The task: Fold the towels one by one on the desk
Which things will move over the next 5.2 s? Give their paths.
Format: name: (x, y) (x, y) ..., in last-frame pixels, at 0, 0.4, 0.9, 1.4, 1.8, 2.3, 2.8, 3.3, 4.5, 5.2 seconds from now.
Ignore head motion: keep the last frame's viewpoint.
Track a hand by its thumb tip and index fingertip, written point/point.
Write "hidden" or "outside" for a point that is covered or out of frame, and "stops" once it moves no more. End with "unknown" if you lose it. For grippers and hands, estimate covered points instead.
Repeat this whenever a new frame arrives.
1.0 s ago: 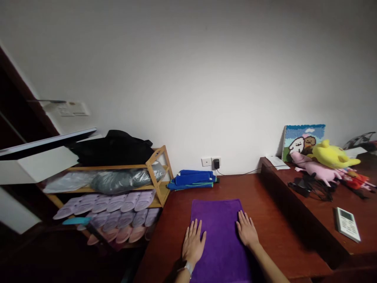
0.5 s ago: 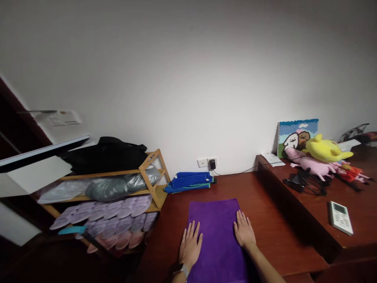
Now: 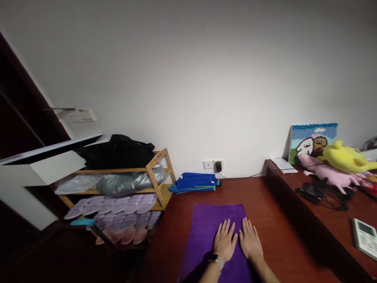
left hand: (235, 234)/(234, 221) (205, 230)/(203, 219) (204, 230)/(203, 218) (211, 225)/(210, 216) (231, 216)/(231, 207) (206, 212)/(204, 203) (206, 210)/(204, 202) stops
right hand: (240, 231)/(243, 220) (240, 231)/(244, 220) (236, 212)/(239, 204) (236, 213)/(240, 205) (237, 215)/(240, 206) (237, 214)/(240, 205) (237, 211)/(240, 203) unknown

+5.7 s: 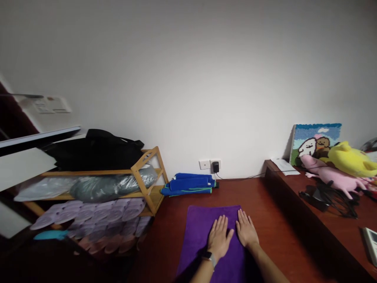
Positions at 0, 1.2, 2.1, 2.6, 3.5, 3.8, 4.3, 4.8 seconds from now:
left hand: (229, 230)/(227, 218) (222, 237)/(220, 222) (199, 248)/(193, 232) (204, 246)/(200, 231) (201, 270)/(197, 249) (202, 270)/(198, 249) (202, 269)/(197, 249) (247, 276)/(244, 252)
right hand: (237, 222)/(239, 212) (241, 242)/(242, 228) (242, 247)/(244, 232) (243, 255)/(245, 239) (244, 257)/(246, 240) (246, 275)/(248, 254) (249, 277)/(250, 256) (249, 278)/(248, 257)

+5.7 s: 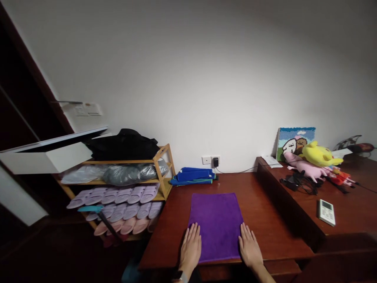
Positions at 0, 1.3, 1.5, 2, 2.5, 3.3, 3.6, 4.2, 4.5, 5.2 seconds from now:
left hand: (202, 237)/(202, 224) (230, 235)/(228, 220) (230, 235)/(228, 220) (230, 235)/(228, 220) (232, 223)/(229, 212) (205, 222)/(199, 212) (205, 222)/(200, 212) (233, 218)/(231, 207) (206, 214)/(201, 205) (205, 214)/(201, 205)
right hand: (239, 236)/(241, 225) (237, 230)/(239, 220) (236, 221)/(237, 212) (236, 221)/(238, 213) (236, 223)/(237, 214) (234, 214)/(236, 206) (233, 214)/(236, 206) (233, 217)/(234, 208) (233, 215)/(236, 207) (231, 204)/(234, 198)

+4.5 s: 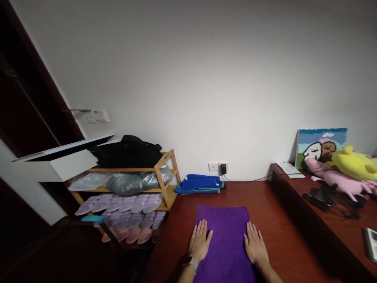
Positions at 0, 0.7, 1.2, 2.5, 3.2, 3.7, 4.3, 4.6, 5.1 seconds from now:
left hand: (212, 232)/(207, 220) (212, 231)/(207, 219) (241, 225)/(239, 214) (212, 217)/(208, 208) (214, 211)/(209, 204) (204, 212)/(198, 205) (221, 211)/(216, 201) (240, 218)/(238, 208) (207, 213)/(201, 205)
right hand: (244, 235)/(247, 224) (242, 221)/(245, 213) (243, 223)/(244, 214) (240, 214)/(242, 206) (240, 214)/(243, 207) unknown

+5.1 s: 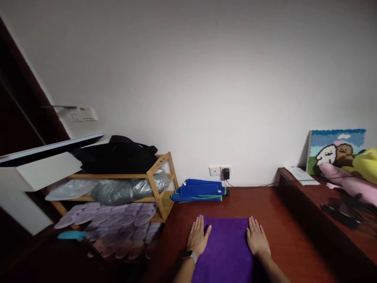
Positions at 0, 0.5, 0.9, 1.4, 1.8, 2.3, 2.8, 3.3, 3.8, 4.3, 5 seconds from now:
left hand: (209, 226)/(202, 216) (209, 226)/(202, 215) (242, 237)/(238, 221) (220, 238)/(214, 224) (215, 237)/(208, 224) (217, 235)/(210, 222) (247, 258)/(242, 239) (218, 256)/(209, 239) (219, 255)/(210, 238) (259, 280)/(254, 256) (210, 276)/(201, 255)
right hand: (247, 228)/(249, 218) (248, 233)/(250, 222) (249, 233)/(250, 222) (248, 234)/(251, 222) (248, 235)/(250, 223) (251, 244)/(252, 231) (252, 246)/(252, 232) (253, 249)/(255, 235) (258, 268)/(257, 249) (259, 272)/(256, 253) (261, 282)/(260, 260)

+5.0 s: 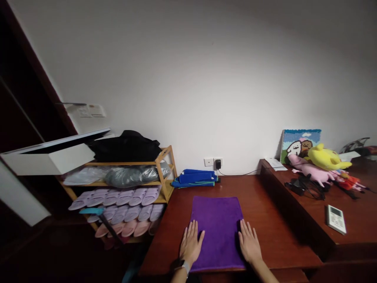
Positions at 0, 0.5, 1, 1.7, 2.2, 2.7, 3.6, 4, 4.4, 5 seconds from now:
left hand: (204, 231)/(198, 221) (230, 238)/(227, 223) (209, 244)/(202, 231) (203, 245)/(195, 232) (240, 241)/(239, 227) (215, 236)/(210, 223) (229, 231)/(228, 218) (217, 224)/(213, 214) (205, 225)/(200, 215) (208, 223)/(202, 213)
right hand: (239, 232)/(240, 221) (240, 238)/(241, 226) (240, 237)/(242, 226) (241, 245)/(243, 232) (241, 245)/(241, 232) (239, 239)/(240, 228) (236, 224)/(237, 215) (236, 224)/(238, 215) (234, 220)/(237, 212) (232, 215)/(235, 207)

